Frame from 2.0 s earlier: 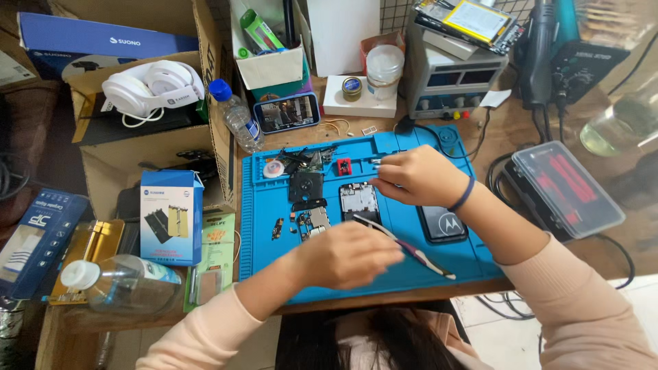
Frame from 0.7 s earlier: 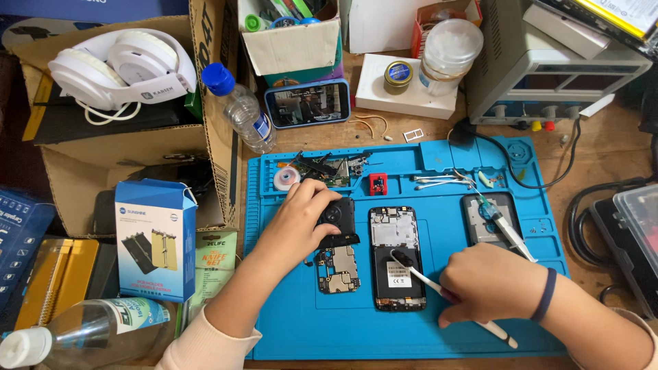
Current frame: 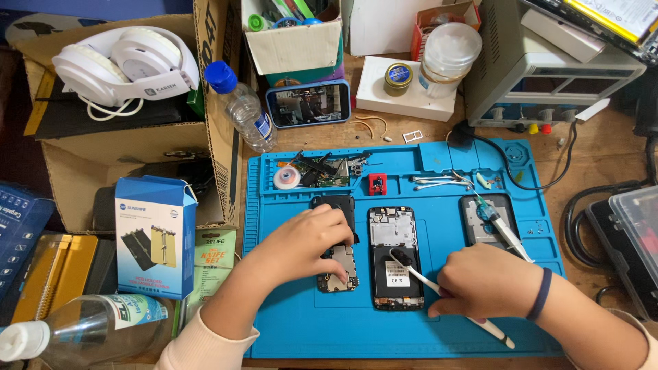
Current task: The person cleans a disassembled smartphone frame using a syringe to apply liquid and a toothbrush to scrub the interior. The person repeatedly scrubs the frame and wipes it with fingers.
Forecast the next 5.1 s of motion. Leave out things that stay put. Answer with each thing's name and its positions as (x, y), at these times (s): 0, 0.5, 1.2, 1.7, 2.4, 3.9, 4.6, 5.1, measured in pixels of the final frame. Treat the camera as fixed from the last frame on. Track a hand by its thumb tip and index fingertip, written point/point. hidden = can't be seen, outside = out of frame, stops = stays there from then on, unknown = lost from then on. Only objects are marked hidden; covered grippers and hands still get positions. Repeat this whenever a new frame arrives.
pink and white toothbrush: (450, 297) (450, 298) (450, 298) (451, 297) (451, 297) (447, 290) (449, 281) (448, 283)
black plastic phone frame with orange flex cable: (334, 214) (334, 214) (334, 214) (334, 214) (334, 214) (335, 217) (340, 215) (362, 235)
left hand: (346, 285)/(346, 247) (339, 287)/(344, 251) (333, 249)/(331, 239) (332, 247)/(324, 239) (332, 249)/(326, 240) (328, 239)/(337, 192) (335, 236)/(339, 192) (342, 257)/(376, 215)
right hand: (431, 313)/(474, 308) (433, 313)/(473, 304) (431, 310)/(472, 299) (432, 309)/(476, 305) (432, 309)/(473, 299) (431, 296)/(466, 303) (433, 272)/(475, 289) (410, 263)/(399, 274)

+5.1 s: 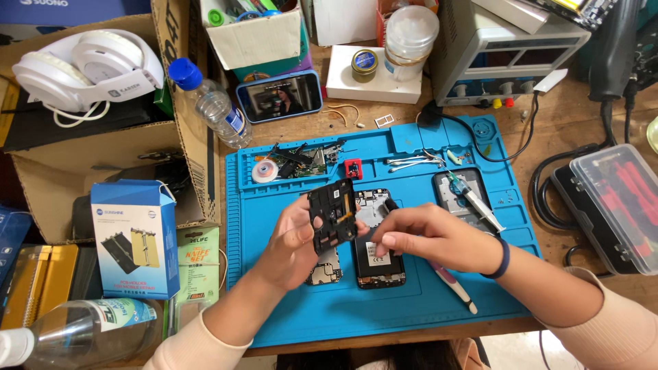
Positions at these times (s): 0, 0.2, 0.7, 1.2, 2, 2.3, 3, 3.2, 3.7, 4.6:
clear syringe with green needle hub: (477, 205) (477, 205) (475, 203) (475, 207) (449, 285) (448, 286) (452, 285) (459, 283) (461, 283) (464, 295)
black plastic phone frame with orange flex cable: (333, 215) (337, 223) (358, 248) (361, 243) (377, 270) (383, 282) (382, 278) (380, 275) (381, 277) (376, 265)
left hand: (311, 236)/(346, 195) (310, 239)/(353, 178) (342, 253)/(382, 217) (321, 212)/(381, 216) (326, 228)/(404, 249) (328, 235)/(413, 261) (322, 233)/(412, 261) (319, 232)/(409, 255) (315, 231)/(411, 257) (311, 224)/(406, 247)
right hand: (380, 237)/(372, 249) (381, 238)/(372, 259) (505, 222)/(508, 211) (502, 234)/(475, 220) (501, 299)/(470, 302) (493, 296)/(465, 302) (496, 293)/(470, 300) (507, 291)/(478, 300) (510, 295)/(478, 301) (513, 302)/(483, 310)

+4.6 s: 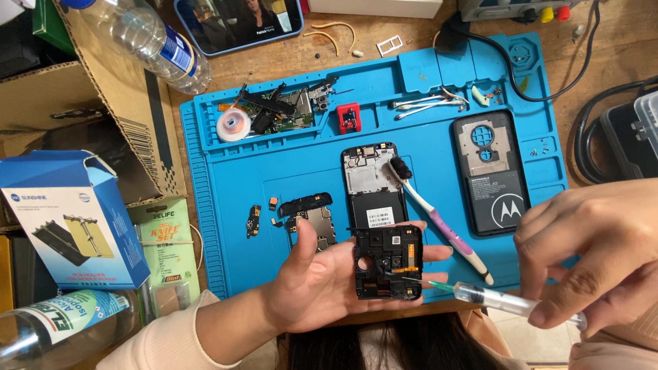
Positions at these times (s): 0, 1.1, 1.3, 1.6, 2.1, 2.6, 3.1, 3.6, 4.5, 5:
clear syringe with green needle hub: (506, 302) (467, 309) (467, 309) (465, 305) (464, 303) (470, 296) (472, 294) (459, 275) (515, 286) (518, 298)
left hand: (297, 223)/(428, 234) (304, 219)/(428, 232) (311, 220)/(427, 230) (314, 219)/(429, 232) (312, 221)/(430, 234) (311, 226)/(431, 238) (311, 227)/(429, 239) (315, 230)/(429, 232) (307, 226)/(419, 227) (307, 224)/(420, 231)
right hand: (589, 329)/(535, 327) (545, 330)/(498, 331) (541, 328)/(499, 330) (539, 325)/(493, 327) (537, 323)/(493, 327) (544, 318)/(499, 322) (548, 319)/(502, 318) (528, 305)/(480, 299) (605, 320)/(544, 316) (610, 332)/(544, 325)

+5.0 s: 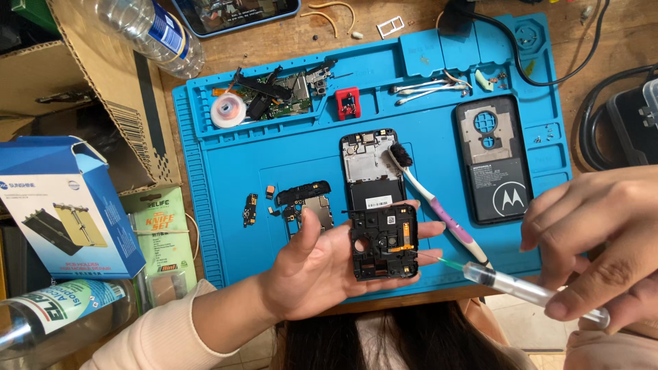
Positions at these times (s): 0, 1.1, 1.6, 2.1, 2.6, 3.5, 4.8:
pink and white toothbrush: (438, 207) (438, 207) (438, 207) (438, 207) (438, 207) (438, 207) (467, 196)
clear syringe with green needle hub: (522, 289) (532, 299) (519, 292) (519, 295) (507, 295) (557, 132) (523, 185)
left hand: (306, 214)/(422, 221) (306, 214)/(421, 215) (307, 213)/(421, 216) (307, 213)/(421, 213) (308, 212)/(423, 214) (298, 198)/(419, 210) (298, 212)/(417, 216)
right hand: (618, 323)/(548, 316) (637, 334)/(565, 333) (609, 325)/(546, 325) (605, 327)/(543, 330) (593, 323)/(535, 329) (563, 176)/(549, 142) (473, 223)/(483, 216)

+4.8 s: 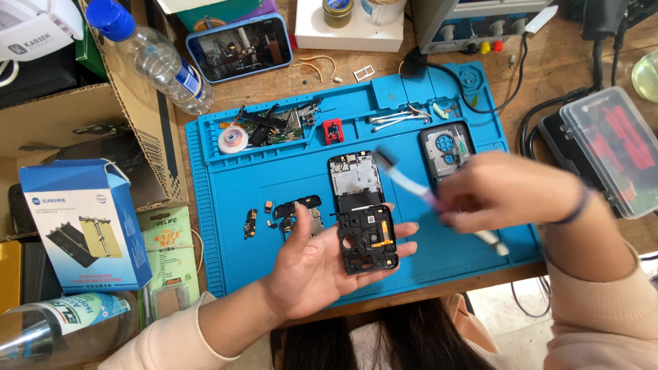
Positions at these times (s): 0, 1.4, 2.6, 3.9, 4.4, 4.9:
pink and white toothbrush: (437, 202) (495, 218) (462, 242) (458, 236) (482, 231) (448, 247)
black plastic phone frame with orange flex cable: (368, 239) (402, 252) (400, 262) (399, 260) (393, 257) (387, 246)
left hand: (300, 205)/(394, 212) (369, 207)/(431, 220) (384, 219)/(432, 218) (374, 215)/(424, 215) (371, 214)/(421, 212) (363, 207)/(404, 201)
right hand: (444, 223)/(452, 218) (559, 214)/(557, 206) (502, 239)/(521, 228) (496, 238)/(519, 229) (523, 224)/(543, 218) (490, 241)/(509, 237)

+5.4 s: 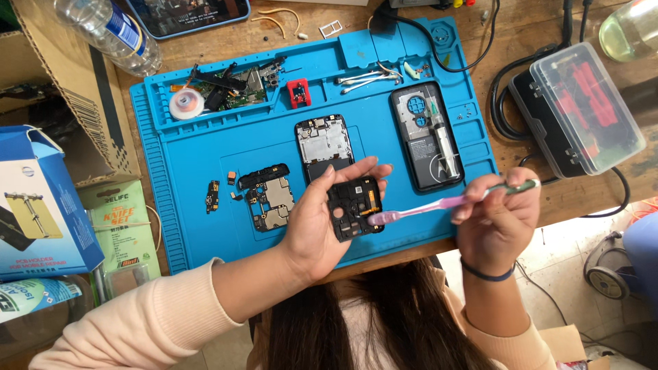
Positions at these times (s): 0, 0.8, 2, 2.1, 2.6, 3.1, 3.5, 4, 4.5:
pink and white toothbrush: (452, 201) (432, 217) (474, 217) (470, 223) (411, 231) (437, 210) (437, 253) (441, 251) (447, 238)
black plastic phone frame with orange flex cable: (356, 208) (363, 218) (375, 223) (372, 218) (364, 197) (376, 194) (383, 213) (383, 209) (387, 213)
left hand: (331, 169)/(373, 161) (341, 174)/(385, 170) (342, 178)/(393, 176) (334, 175)/(383, 168) (375, 202)/(366, 149) (383, 200)/(386, 152) (394, 216)/(393, 172) (391, 219)/(387, 168) (396, 220)/(396, 171)
right hand: (493, 189)/(508, 186) (469, 205)/(487, 197) (520, 216)/(543, 218) (510, 236)/(543, 245) (426, 282)/(427, 267) (451, 237)/(450, 215) (454, 277)/(442, 261) (446, 264)/(440, 254) (467, 257)/(451, 247)

